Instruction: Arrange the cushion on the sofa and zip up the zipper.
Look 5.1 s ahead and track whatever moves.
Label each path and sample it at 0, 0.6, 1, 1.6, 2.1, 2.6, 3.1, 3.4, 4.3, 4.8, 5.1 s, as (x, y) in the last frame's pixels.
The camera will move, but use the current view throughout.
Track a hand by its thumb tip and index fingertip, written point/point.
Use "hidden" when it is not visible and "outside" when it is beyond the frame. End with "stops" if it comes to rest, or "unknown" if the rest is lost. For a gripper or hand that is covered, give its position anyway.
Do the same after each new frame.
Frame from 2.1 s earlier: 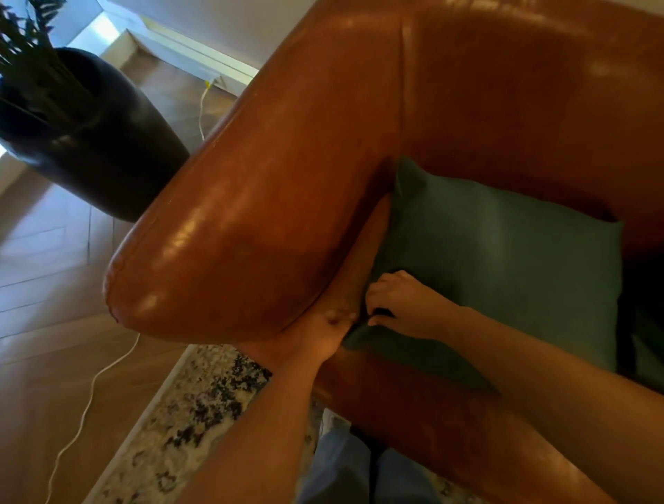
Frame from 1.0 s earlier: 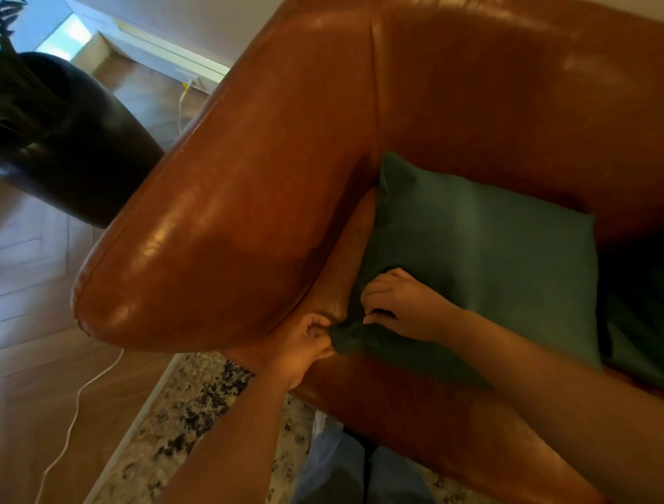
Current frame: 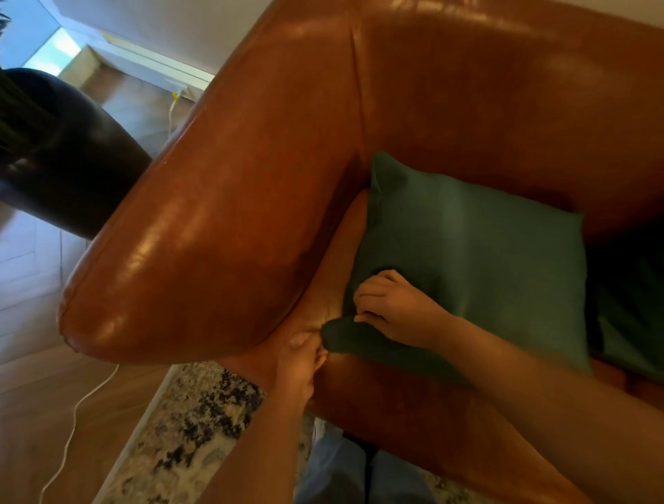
dark green cushion: (465, 272) (463, 277) (454, 286) (450, 287) (501, 198) (501, 187) (489, 179) (488, 189) (500, 176) (477, 188) (488, 184)
left hand: (320, 340)/(323, 339) (424, 281)/(417, 246) (395, 191)/(379, 201) (385, 179)/(385, 185) (407, 98)/(413, 87) (397, 58)/(398, 56) (344, 51)/(349, 63) (479, 40)/(476, 31) outside outside outside
right hand: (356, 315)/(363, 316) (467, 289)/(475, 256) (566, 240)/(579, 246) (574, 202)/(550, 219) outside (653, 187)/outside outside outside outside (550, 265)/(554, 235) (559, 265)/(563, 263)

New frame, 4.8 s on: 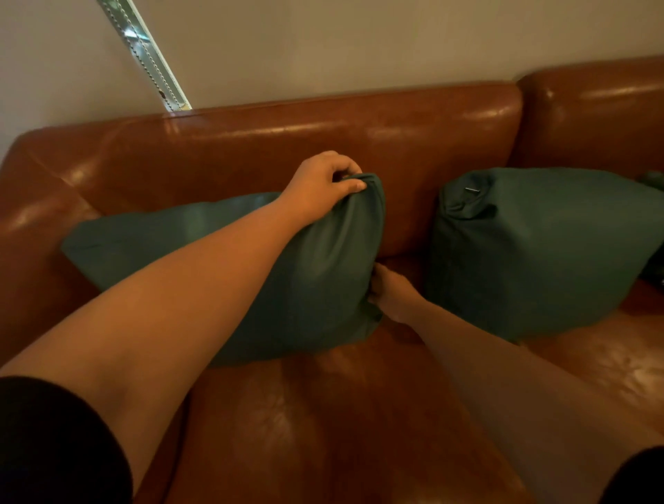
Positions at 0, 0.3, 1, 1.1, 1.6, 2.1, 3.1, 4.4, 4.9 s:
dark green cushion: (259, 275) (264, 269) (248, 281) (249, 279) (252, 253) (252, 246) (244, 268) (244, 272) (248, 272)
left hand: (361, 184)/(360, 178) (346, 168)/(344, 160) (243, 291)/(230, 242) (244, 284)/(231, 236) (244, 249)/(232, 204) (243, 243)/(231, 198) (96, 220)/(100, 200) (162, 294)/(152, 278) (155, 284)/(160, 278)
right hand: (368, 296)/(364, 267) (372, 295)/(375, 290) (264, 258)/(261, 226) (264, 252)/(262, 220) (262, 221)/(258, 189) (260, 218)/(256, 185) (375, 186)/(379, 180) (375, 183)/(369, 172) (372, 187)/(365, 175)

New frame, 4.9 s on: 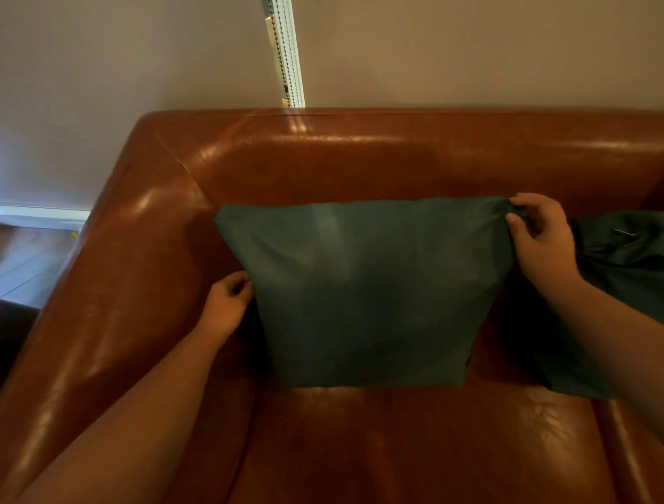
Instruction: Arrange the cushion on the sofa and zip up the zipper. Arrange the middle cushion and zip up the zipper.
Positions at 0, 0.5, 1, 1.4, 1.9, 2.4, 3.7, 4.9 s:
dark green cushion: (367, 289) (366, 288) (368, 292) (367, 287) (367, 284) (370, 291) (346, 288) (346, 288)
left hand: (253, 283)/(261, 277) (253, 260)/(257, 257) (204, 264)/(208, 251) (351, 293)/(335, 248) (276, 245)/(246, 211) (347, 267)/(333, 222) (606, 231)/(582, 201) (604, 235)/(621, 233)
right hand: (507, 214)/(510, 202) (510, 216)/(508, 210) (537, 215)/(530, 208) (379, 290)/(380, 251) (437, 251)/(446, 213) (392, 259)/(396, 219) outside outside/(650, 206)

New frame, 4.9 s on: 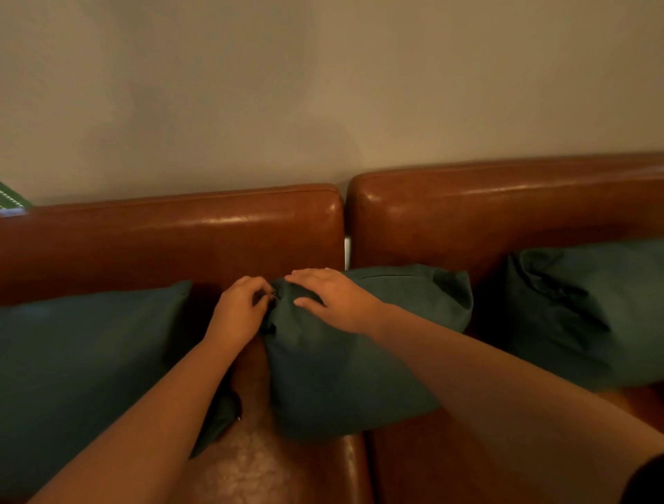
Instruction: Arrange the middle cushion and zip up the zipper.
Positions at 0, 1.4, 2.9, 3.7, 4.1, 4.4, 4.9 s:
dark green cushion: (361, 348) (370, 346) (373, 355) (374, 351) (369, 351) (367, 351) (363, 350)
left hand: (267, 299)/(272, 297) (258, 306)/(267, 297) (269, 302)/(270, 307) (263, 299)/(265, 286) (276, 285)/(280, 282) (258, 296)/(272, 288) (232, 291)/(243, 280)
right hand: (296, 299)/(287, 272) (312, 304)/(306, 279) (288, 316)/(287, 289) (290, 292)/(283, 284) (274, 296)/(263, 282) (275, 293)/(273, 288) (278, 287)/(271, 285)

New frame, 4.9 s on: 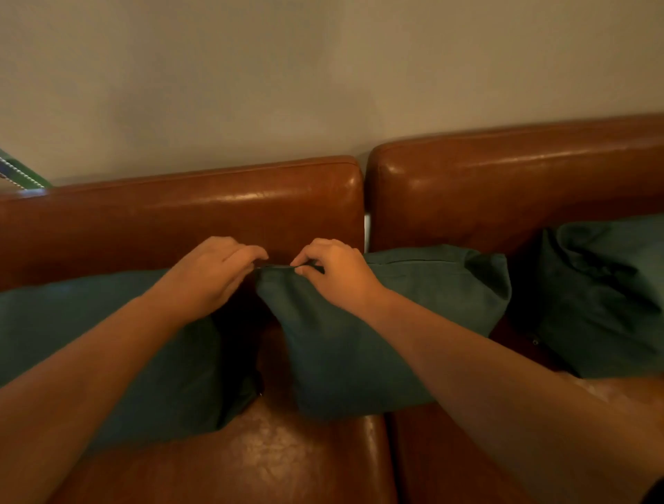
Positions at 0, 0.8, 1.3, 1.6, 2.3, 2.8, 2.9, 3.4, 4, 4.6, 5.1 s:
dark green cushion: (384, 329) (377, 320) (377, 318) (388, 316) (407, 324) (409, 323) (409, 323) (401, 324) (401, 326) (401, 321) (393, 309)
left hand: (250, 269)/(261, 257) (453, 252)/(453, 248) (452, 256)/(445, 249) (476, 251)/(458, 245) (500, 246)/(499, 245) (477, 244)/(475, 246) (474, 247)/(476, 250) (465, 238)/(467, 241) (468, 252)/(471, 255) (496, 247)/(507, 232) (557, 272)/(576, 268)
right hand: (297, 265)/(290, 263) (491, 265)/(477, 249) (512, 251)/(503, 250) (517, 243)/(512, 242) (511, 275)/(518, 265) (515, 247)/(498, 253) (507, 246)/(493, 255) (482, 254)/(474, 251) (507, 255)/(521, 245) (527, 228)/(517, 232) (496, 315)/(491, 301)

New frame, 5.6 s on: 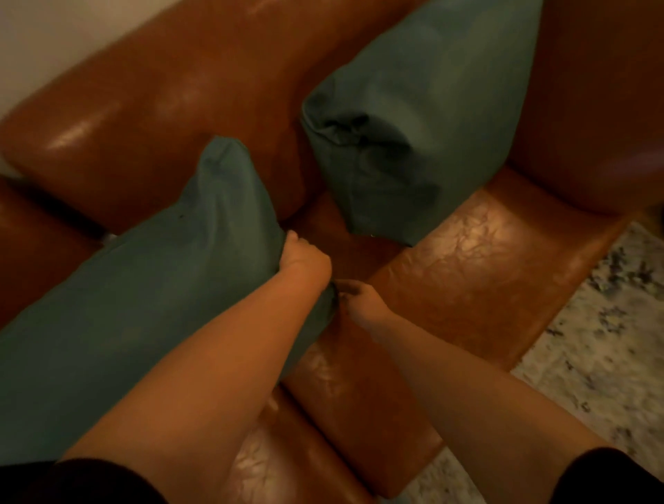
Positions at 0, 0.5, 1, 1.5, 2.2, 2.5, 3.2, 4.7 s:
dark green cushion: (156, 322) (164, 318) (137, 337) (141, 347) (153, 348) (154, 346) (158, 351) (217, 299)
left hand: (315, 267)/(312, 257) (308, 256)/(301, 256) (263, 259)/(264, 256) (263, 273)/(263, 267) (269, 276)/(268, 272) (274, 274)/(271, 269) (268, 234)/(269, 237) (222, 440)/(214, 432)
right hand: (345, 296)/(334, 285) (336, 306)/(322, 291) (288, 304)/(284, 288) (341, 303)/(340, 292) (364, 297)/(370, 279) (348, 299)/(346, 277) (365, 296)/(351, 275) (121, 462)/(102, 488)

